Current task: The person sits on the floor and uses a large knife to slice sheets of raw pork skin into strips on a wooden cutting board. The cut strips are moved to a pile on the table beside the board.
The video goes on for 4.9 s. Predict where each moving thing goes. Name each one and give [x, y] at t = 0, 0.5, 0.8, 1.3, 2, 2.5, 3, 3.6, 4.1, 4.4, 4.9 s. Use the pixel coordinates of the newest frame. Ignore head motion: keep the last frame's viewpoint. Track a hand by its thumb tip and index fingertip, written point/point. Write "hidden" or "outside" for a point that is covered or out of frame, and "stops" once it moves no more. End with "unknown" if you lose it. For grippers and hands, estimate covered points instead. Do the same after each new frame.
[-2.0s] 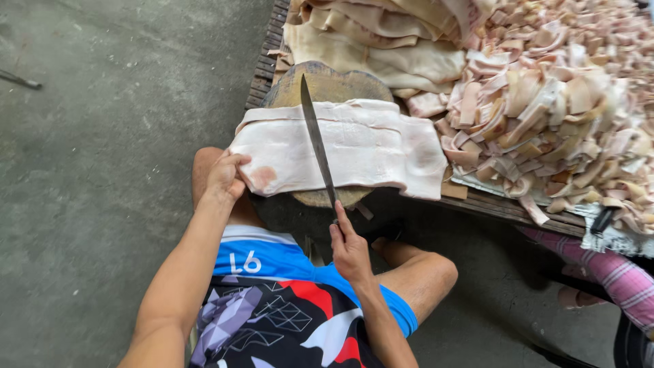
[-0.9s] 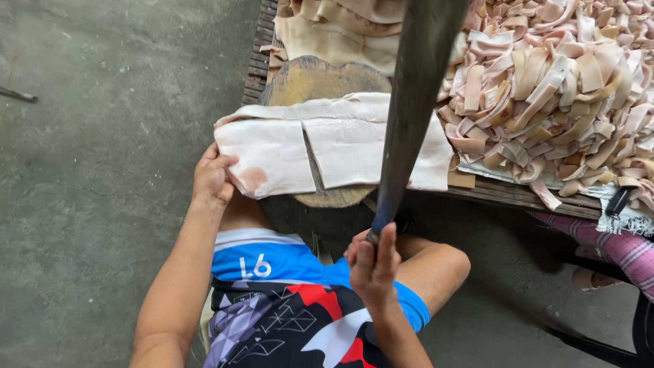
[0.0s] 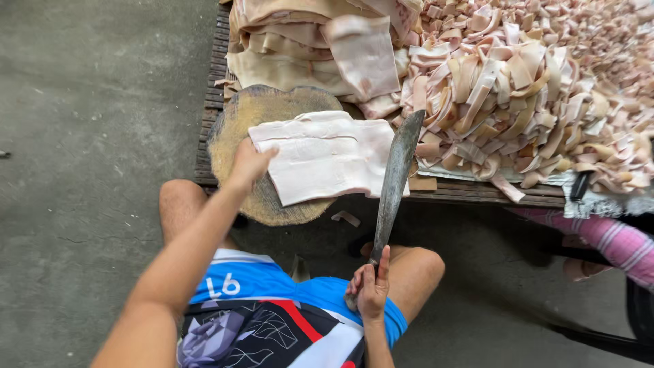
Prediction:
large knife: [392, 194] [352, 186] [327, 133] [297, 140] [289, 170] [285, 166] [286, 166] [365, 174] [388, 170] [345, 156] [304, 146]
long pork skin sheet: [327, 158] [338, 160] [289, 172] [289, 174] [293, 175] [293, 177] [331, 168] [338, 170] [341, 174] [299, 167] [289, 168]
square pork skin piece: hidden hidden hidden hidden [248, 178] [244, 180] [221, 166] [376, 60] stops
left hand: [279, 147]/[273, 135] [287, 153]/[284, 148] [227, 177]/[227, 169] [230, 175]/[230, 167] [223, 172]/[224, 165] [222, 179]/[221, 168] [213, 162]/[212, 151] [315, 169]/[290, 149] [318, 153]/[308, 146] [252, 151]/[251, 138] [239, 152]/[234, 139]
right hand: [367, 267]/[387, 246] [348, 254]/[361, 230] [328, 247]/[343, 219] [307, 242]/[318, 207] [303, 242]/[310, 215] [290, 234]/[299, 207] [292, 246]/[299, 219] [354, 240]/[365, 219] [370, 233]/[380, 214] [349, 244]/[359, 217] [320, 235]/[330, 203]

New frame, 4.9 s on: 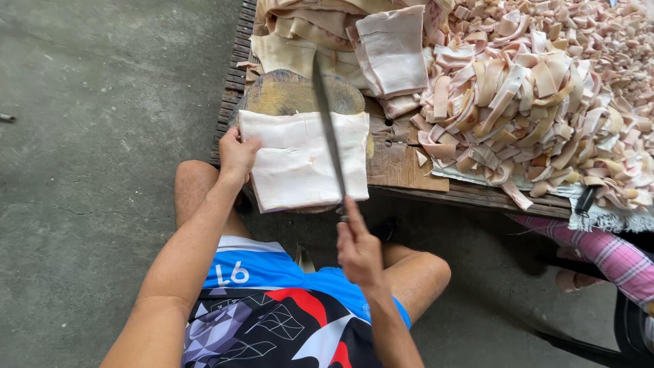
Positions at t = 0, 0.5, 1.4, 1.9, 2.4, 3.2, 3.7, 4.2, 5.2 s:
large knife: [330, 138] [315, 164] [316, 148] [383, 179] [432, 192] [334, 146] [332, 145] [335, 129] [317, 141]
long pork skin sheet: [307, 159] [306, 167] [344, 156] [344, 156] [341, 145] [299, 159] [298, 156] [293, 162] [295, 161]
folded pork skin piece: hidden hidden [278, 182] [321, 125] [362, 69] stops
left hand: [259, 139]/[255, 126] [254, 138]/[250, 129] [265, 152]/[277, 139] [344, 49]/[353, 46] [348, 188]/[355, 175] [263, 167]/[247, 153] [259, 159]/[255, 150] stops
right hand: [340, 226]/[351, 196] [324, 239]/[330, 212] [322, 227]/[331, 201] [362, 244]/[366, 226] [393, 254]/[392, 234] [341, 225]/[350, 199] [337, 225]/[344, 201] [344, 229]/[356, 200] [328, 228]/[336, 199]

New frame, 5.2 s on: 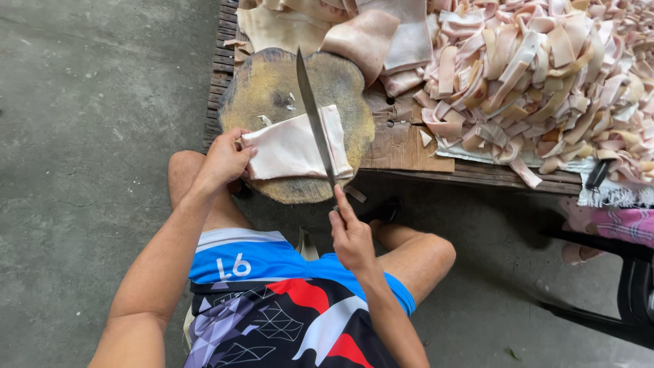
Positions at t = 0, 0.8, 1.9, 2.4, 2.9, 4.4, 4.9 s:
large knife: [318, 128] [319, 133] [323, 152] [317, 156] [309, 108] [350, 117] [326, 145]
long pork skin sheet: [294, 147] [284, 151] [279, 148] [276, 151] [282, 152] [280, 169] [291, 171]
left hand: [256, 150]/[254, 138] [255, 153]/[249, 149] [257, 145]/[256, 137] [253, 148]/[255, 140] [258, 150]/[254, 139] [257, 194]/[265, 193] [271, 185]/[284, 158]
right hand: [332, 218]/[340, 188] [333, 225]/[342, 194] [329, 223]/[342, 194] [329, 220]/[340, 192] [321, 232]/[330, 211] [356, 254]/[373, 223] [337, 234]/[349, 204]

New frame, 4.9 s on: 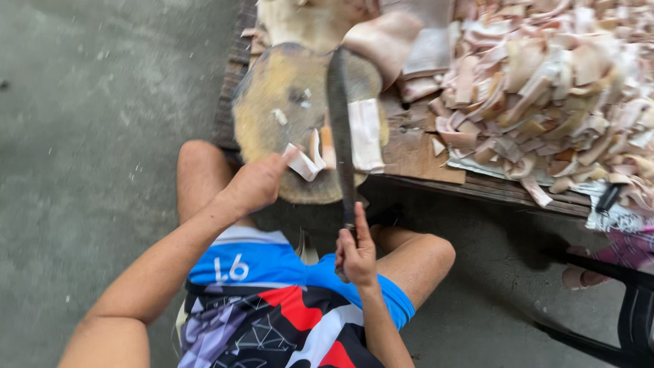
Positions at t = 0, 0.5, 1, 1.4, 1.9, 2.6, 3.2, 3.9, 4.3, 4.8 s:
large knife: [342, 138] [478, 179] [451, 165] [411, 165] [415, 157] [416, 164] [347, 138] [386, 153] [367, 124] [377, 101]
folded pork skin piece: [384, 43] [384, 43] [384, 43] [384, 43] [385, 57] [407, 132] [299, 154] stops
bunch of pork skin strips: [362, 137] [381, 125] [386, 117] [595, 87] [645, 70] [645, 70] hidden hidden hidden hidden
left hand: [283, 172]/[299, 147] [341, 151]/[392, 161] [387, 139]/[409, 130] [589, 83]/[561, 19] [378, 45]/[354, 2] [363, 115]/[370, 83] [271, 140]/[269, 137] [269, 131]/[267, 117] [275, 128]/[274, 116] [274, 133]/[275, 122]
right hand: [344, 229]/[360, 200] [436, 228]/[435, 225] [417, 217]/[426, 202] [392, 208]/[403, 196] [392, 202]/[394, 188] [394, 208]/[398, 193] [344, 230]/[361, 204] [357, 231]/[377, 214] [354, 212]/[369, 185] [365, 230]/[388, 196]

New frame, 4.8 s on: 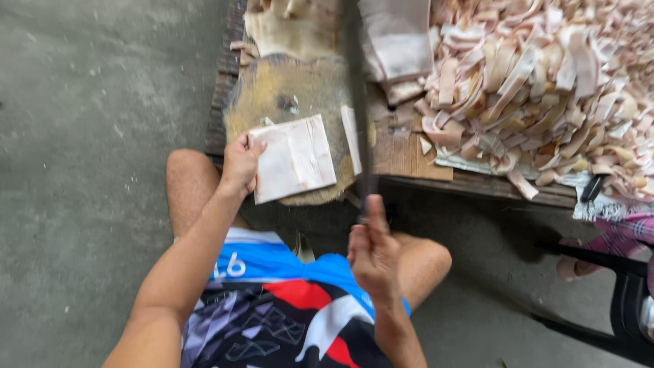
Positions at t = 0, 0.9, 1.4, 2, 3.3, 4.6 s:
large knife: [360, 107] [325, 146] [488, 133] [317, 143] [305, 133] [292, 143]
folded pork skin piece: [292, 158] [288, 152] [289, 145] [283, 151] [285, 151] [292, 151]
left hand: [265, 143]/[266, 133] [274, 171]/[274, 173] [272, 168]/[271, 175] [276, 169]/[271, 177] [275, 168]/[269, 170] [246, 176]/[248, 172]
right hand: [356, 231]/[376, 196] [327, 227]/[338, 200] [371, 254]/[399, 241] [327, 227]/[338, 199] [319, 225]/[327, 194] [307, 224]/[312, 196]

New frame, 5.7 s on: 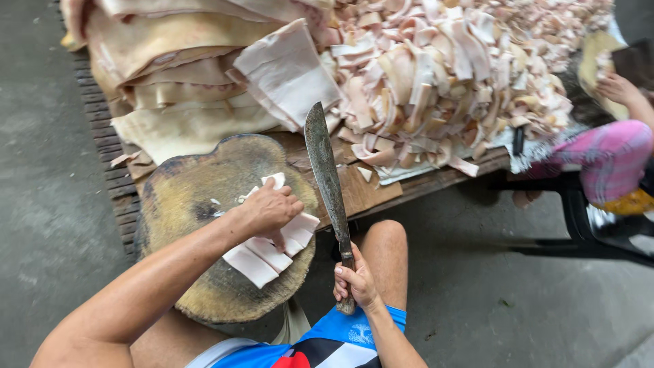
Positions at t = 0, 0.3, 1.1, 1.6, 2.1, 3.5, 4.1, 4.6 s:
large knife: [332, 194] [304, 194] [340, 190] [325, 190] [387, 188] [246, 221] [352, 153] [254, 221]
square pork skin piece: [289, 75] [289, 75] [289, 75] [289, 75] [289, 75] [216, 264] [209, 270] [216, 265]
bunch of pork skin strips: [271, 235] [252, 235] [252, 230] [245, 245] [373, 66] [451, 102] stops
left hand: [278, 254]/[292, 212] [214, 299]/[292, 240] [239, 260]/[262, 232] [230, 278]/[250, 245] [394, 106]/[380, 94] [185, 274]/[177, 254] [167, 272]/[165, 256] [180, 259]/[183, 247]
right hand: [337, 269]/[340, 238] [320, 273]/[321, 241] [338, 259]/[340, 230] [332, 261]/[330, 233] [347, 259]/[352, 232] [290, 313]/[289, 283] [314, 341]/[325, 321] [295, 312]/[295, 279]

